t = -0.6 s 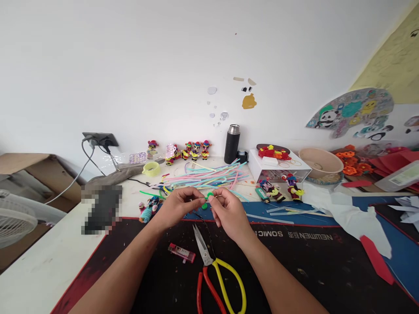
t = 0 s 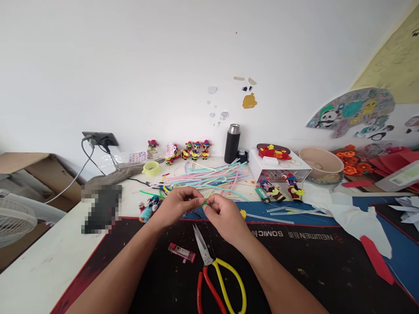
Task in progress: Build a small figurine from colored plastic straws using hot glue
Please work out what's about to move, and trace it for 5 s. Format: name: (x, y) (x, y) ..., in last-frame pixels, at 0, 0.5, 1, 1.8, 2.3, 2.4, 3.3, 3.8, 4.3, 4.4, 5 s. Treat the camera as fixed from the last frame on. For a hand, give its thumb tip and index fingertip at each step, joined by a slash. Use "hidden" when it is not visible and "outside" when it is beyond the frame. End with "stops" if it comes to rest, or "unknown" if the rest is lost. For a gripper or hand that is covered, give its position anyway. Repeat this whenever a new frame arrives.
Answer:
small green plastic disc: (205, 202) (206, 198) (208, 197) (206, 202) (206, 199) (205, 200) (202, 202) (199, 204) stops
left hand: (207, 201)/(203, 203) (205, 194)/(202, 198) (208, 202)/(203, 204) (204, 202)/(203, 206) (207, 199)/(203, 203) (207, 201)/(202, 202) (203, 202)/(199, 206) (198, 205)/(198, 208) (197, 198)/(199, 198) stops
right hand: (204, 206)/(206, 210) (205, 199)/(208, 203) (208, 196)/(211, 201) (205, 206)/(207, 210) (205, 200)/(208, 205) (204, 201)/(207, 206) (206, 197)/(207, 203) (204, 199)/(205, 204) (203, 200)/(205, 205) (205, 198)/(207, 203) (209, 193)/(211, 200)

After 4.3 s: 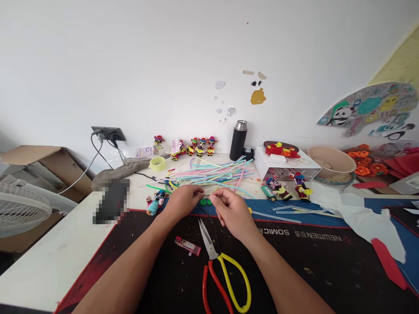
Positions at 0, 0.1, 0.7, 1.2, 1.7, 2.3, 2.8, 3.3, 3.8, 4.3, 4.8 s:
small green plastic disc: (204, 201) (204, 201) (204, 201) (204, 201) (206, 199) (210, 195) stops
left hand: (202, 193)/(205, 194) (201, 191)/(204, 193) (200, 194)/(202, 195) (202, 201)/(203, 200) (202, 199)/(202, 199) (210, 195)/(209, 195) (211, 198)/(209, 196) (212, 196)/(208, 194) (217, 194)/(212, 193) stops
right hand: (210, 196)/(211, 201) (212, 193)/(213, 199) (216, 189)/(218, 196) (214, 190)/(215, 196) (213, 192)/(213, 198) (213, 196)/(212, 195) (211, 200)/(210, 193) (211, 200)/(210, 197) (215, 199)/(214, 198) stops

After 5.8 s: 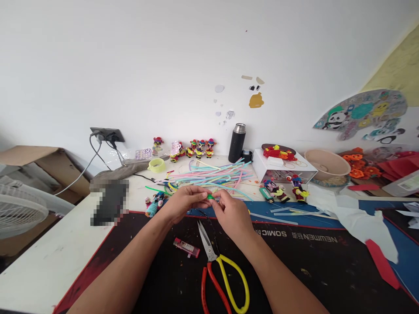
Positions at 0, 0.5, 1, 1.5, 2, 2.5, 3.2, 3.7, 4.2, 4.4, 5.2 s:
small green plastic disc: (210, 197) (208, 199) (201, 202) (201, 204) (202, 206) stops
small green plastic disc: (208, 204) (208, 204) (208, 204) (208, 204) (210, 199) (211, 194) (211, 198) (212, 200) (211, 200) stops
left hand: (211, 195)/(210, 194) (210, 199)/(208, 197) (197, 198)/(202, 200) (203, 195)/(204, 197) (207, 200)/(209, 202) (213, 193)/(208, 198) (212, 196)/(206, 203) (213, 198)/(208, 204) (213, 201)/(206, 207) (213, 201)/(206, 207) (211, 197)/(206, 203)

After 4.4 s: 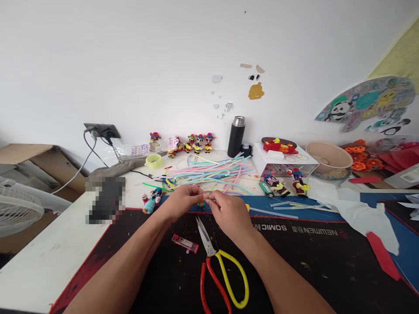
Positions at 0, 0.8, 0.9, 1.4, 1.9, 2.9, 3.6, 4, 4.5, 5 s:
left hand: (212, 196)/(205, 203) (209, 193)/(205, 199) (209, 192)/(204, 196) (209, 190)/(203, 201) (207, 196)/(208, 194) (203, 193)/(205, 195) (200, 193)/(202, 196) (198, 201)/(199, 203) (197, 197)/(199, 200) (199, 201)/(200, 202)

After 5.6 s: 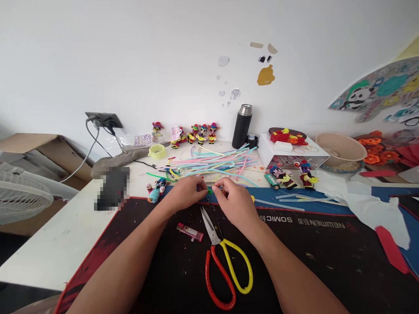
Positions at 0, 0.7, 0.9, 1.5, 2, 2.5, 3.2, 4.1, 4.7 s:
left hand: (206, 190)/(205, 193) (209, 189)/(205, 193) (211, 188)/(207, 192) (214, 189)/(207, 193) (215, 187)/(208, 192) (213, 184)/(209, 188) (212, 188)/(215, 187) (211, 186)/(211, 187) (202, 189)/(205, 191)
right hand: (215, 187)/(214, 190) (211, 192)/(208, 184) (211, 192)/(208, 186) (213, 191)/(211, 189) (214, 191)/(213, 189) stops

